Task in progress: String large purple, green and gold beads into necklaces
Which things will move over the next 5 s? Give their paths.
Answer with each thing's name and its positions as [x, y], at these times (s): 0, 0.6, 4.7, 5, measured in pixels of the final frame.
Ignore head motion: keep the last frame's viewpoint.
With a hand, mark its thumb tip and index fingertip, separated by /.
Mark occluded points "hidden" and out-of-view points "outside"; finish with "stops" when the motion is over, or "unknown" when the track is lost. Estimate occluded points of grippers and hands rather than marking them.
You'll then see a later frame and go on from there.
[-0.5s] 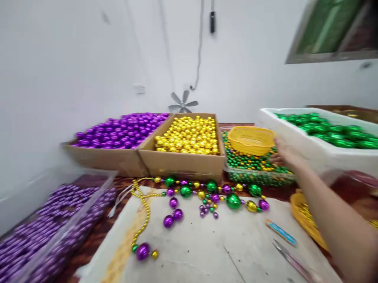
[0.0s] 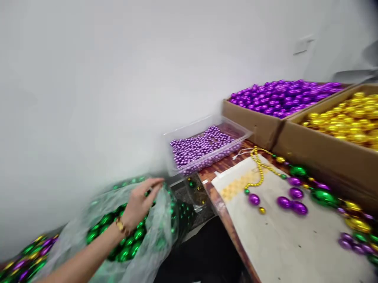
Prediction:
yellow oval plastic basket: [299, 227] [119, 199] [132, 213] [176, 215]
left hand: [158, 190]/[162, 183] [121, 256]/[119, 244] unknown

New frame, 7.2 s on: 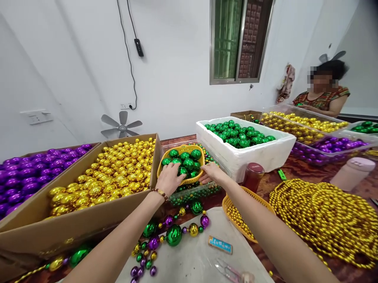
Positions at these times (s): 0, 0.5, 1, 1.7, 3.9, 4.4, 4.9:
left hand: [185, 173]/[182, 165] [189, 165]/[185, 159] unknown
right hand: [198, 167]/[197, 171] [198, 161]/[199, 164] [232, 209]/[239, 221] outside outside unknown

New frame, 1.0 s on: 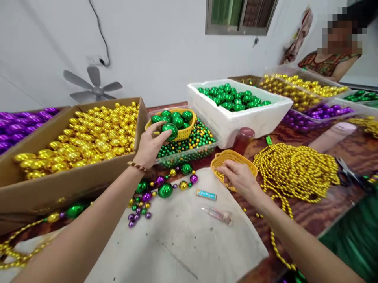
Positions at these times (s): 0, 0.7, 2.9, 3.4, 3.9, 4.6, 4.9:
long beading needle: [180, 262] [180, 264] [142, 277] [141, 256] [140, 237] [170, 235] [166, 235]
large green bead: hidden [145, 252] [91, 253] outside [126, 274] [172, 260] [169, 260]
right hand: [217, 170]/[222, 180] [201, 272]/[196, 276] outside unknown

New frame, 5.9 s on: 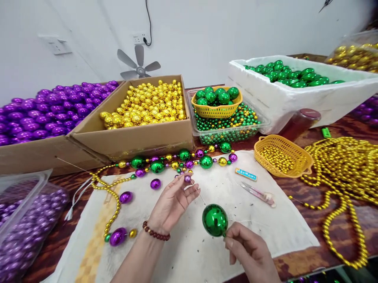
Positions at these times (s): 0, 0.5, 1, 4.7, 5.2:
long beading needle: [203, 201] [202, 200] [202, 189] [208, 210] [204, 210]
large green bead: [215, 220] [216, 222] [214, 212] [128, 243] [128, 243]
small purple bead: [188, 179] [190, 180] [207, 198] hidden hidden
left hand: [186, 178]/[191, 174] [187, 177]/[191, 179] [204, 190]/[210, 189] [177, 179]/[182, 172] [182, 176]/[184, 171]
right hand: [228, 235]/[229, 248] [229, 237]/[232, 253] [222, 224]/[222, 232] [229, 239]/[220, 238] [223, 239]/[216, 238]

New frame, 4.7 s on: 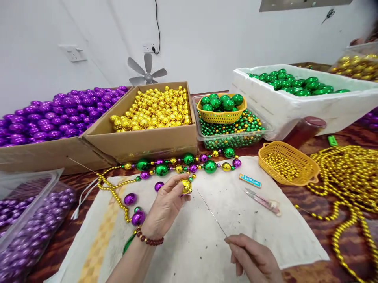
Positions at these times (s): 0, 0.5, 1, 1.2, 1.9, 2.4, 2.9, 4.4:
long beading needle: [213, 215] [208, 215] [208, 215] [208, 214] [211, 199] [213, 189] [218, 191] [211, 197]
unfinished gold bead strand: [117, 198] [117, 198] [117, 198] [117, 198] [117, 198] [117, 198] [117, 198] [116, 190]
large gold bead: [186, 186] [189, 182] [190, 181] [192, 181] [200, 194] [215, 210] [223, 211] [220, 217]
left hand: [183, 182]/[188, 175] [188, 179]/[190, 174] [188, 177]/[189, 172] [191, 179]/[192, 173] [205, 198]/[201, 184] [220, 213]/[216, 199] [199, 197]/[201, 189] [144, 203]/[147, 202]
right hand: [234, 245]/[225, 244] [228, 245]/[220, 244] [224, 243]/[217, 241] [223, 240]/[217, 240] unknown

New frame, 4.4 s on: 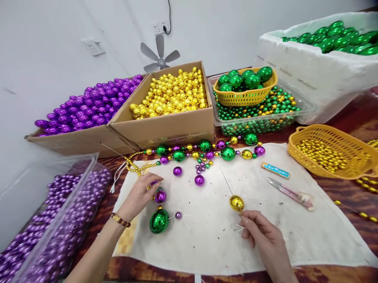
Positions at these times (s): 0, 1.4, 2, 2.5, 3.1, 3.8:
long beading needle: [227, 183] [230, 182] [226, 184] [225, 185] [214, 196] [214, 198]
unfinished gold bead strand: [138, 171] [144, 186] stops
large purple bead: [160, 197] [131, 217] stops
small green bead: [159, 189] [127, 214] stops
small purple bead: [178, 215] [164, 221] stops
large gold bead: [237, 204] [239, 202] [237, 205] [235, 205] [227, 219] [226, 217]
left hand: [162, 184]/[165, 184] [164, 222]/[167, 222] [197, 162]/[200, 160] [199, 159]/[198, 158] [194, 172]/[198, 167] [203, 179]/[203, 173]
right hand: [243, 216]/[240, 218] [245, 216]/[242, 217] [244, 217]/[240, 221] [244, 217]/[239, 223] [240, 233]/[236, 241] [236, 232]/[232, 240]

